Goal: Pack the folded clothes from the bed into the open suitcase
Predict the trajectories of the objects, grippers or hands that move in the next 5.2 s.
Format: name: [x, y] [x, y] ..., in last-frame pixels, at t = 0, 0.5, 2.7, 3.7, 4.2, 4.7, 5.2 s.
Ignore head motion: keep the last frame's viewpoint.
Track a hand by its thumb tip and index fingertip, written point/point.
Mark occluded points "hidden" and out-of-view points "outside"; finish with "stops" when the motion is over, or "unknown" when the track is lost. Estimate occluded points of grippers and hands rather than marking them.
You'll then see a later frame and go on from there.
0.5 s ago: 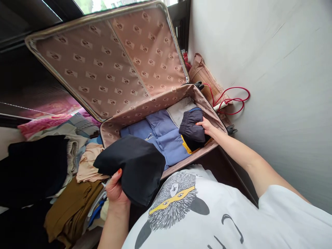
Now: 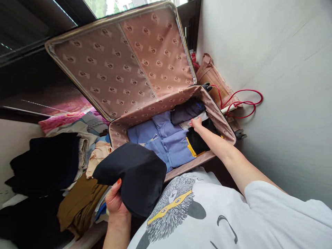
black drawstring shorts: hidden [173, 134] hidden [202, 135] stops
black folded knit garment: [49, 159] [49, 159] [49, 159] [33, 163] [34, 162] [14, 180] [19, 222]

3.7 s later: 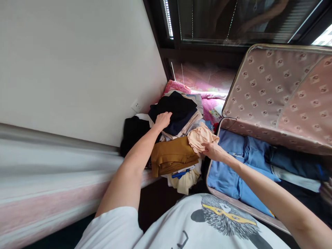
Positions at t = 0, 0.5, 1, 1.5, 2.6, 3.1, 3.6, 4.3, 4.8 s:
black folded knit garment: [174, 107] [173, 106] [171, 112] [182, 145] [231, 173] [228, 171] [226, 174] stops
navy folded trousers: [177, 127] [177, 127] [177, 127] [177, 127] [177, 127] [177, 127] [177, 127] [177, 127] [168, 113]
left hand: [169, 119]/[171, 113] [163, 113]/[166, 108] [171, 127]/[172, 123] [152, 142]/[171, 140] [225, 184]/[217, 161] [222, 182]/[225, 178] [195, 141]/[193, 136] [181, 133]/[175, 120] [172, 117]/[171, 117]
right hand: [204, 152]/[201, 147] [184, 129]/[183, 130] [171, 113]/[173, 111] [194, 140]/[191, 132] [235, 179]/[233, 171] [231, 186]/[233, 181] [244, 173]/[247, 173] [194, 120]/[197, 114] [174, 115]/[172, 113]

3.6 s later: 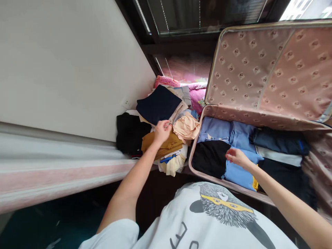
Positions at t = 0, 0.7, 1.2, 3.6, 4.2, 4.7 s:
navy folded trousers: [158, 104] [158, 104] [154, 107] [174, 133] [267, 165] [282, 173]
left hand: [175, 128]/[173, 124] [168, 124]/[161, 113] [156, 109]/[157, 110] [164, 138]/[164, 135] [257, 165]/[254, 157] [272, 175]/[268, 166]
right hand: [222, 153]/[226, 153] [177, 110]/[180, 104] [157, 108]/[156, 106] unknown

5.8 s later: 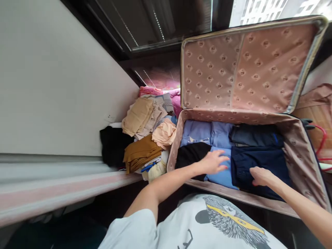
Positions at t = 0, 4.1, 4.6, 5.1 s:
tan folded trousers: [138, 116] [140, 122] [211, 150] [212, 131]
left hand: [226, 167]/[229, 159] [127, 136]/[138, 122] [196, 162]/[216, 159] [205, 147]/[217, 141]

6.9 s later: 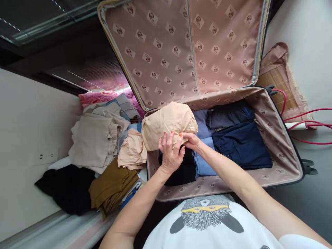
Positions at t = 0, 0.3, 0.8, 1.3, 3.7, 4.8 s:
tan folded trousers: [169, 126] [177, 129] [179, 129] [176, 131] stops
pale beige folded trousers: [95, 140] [95, 140] [95, 140] [95, 140] [94, 145] [43, 199]
left hand: [182, 147]/[181, 137] [182, 140]/[177, 128] [184, 136]/[175, 128] [129, 137]/[116, 131] [87, 157]/[87, 155] [28, 214]/outside

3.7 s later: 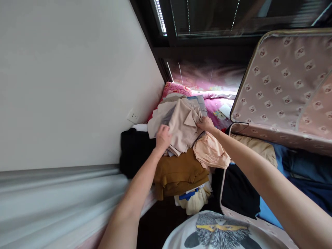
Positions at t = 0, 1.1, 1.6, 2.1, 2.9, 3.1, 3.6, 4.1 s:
pale beige folded trousers: [183, 126] [238, 163] [325, 221] [255, 157] stops
light grey folded garment: [167, 118] [167, 118] [167, 118] [167, 118] [167, 118] [167, 118] [167, 118] [179, 125]
left hand: [170, 133]/[170, 131] [214, 167]/[214, 166] [274, 186]/[265, 178] [233, 134]/[232, 132] [252, 159]/[253, 146] [191, 131]/[187, 122] [179, 136]/[174, 126] unknown

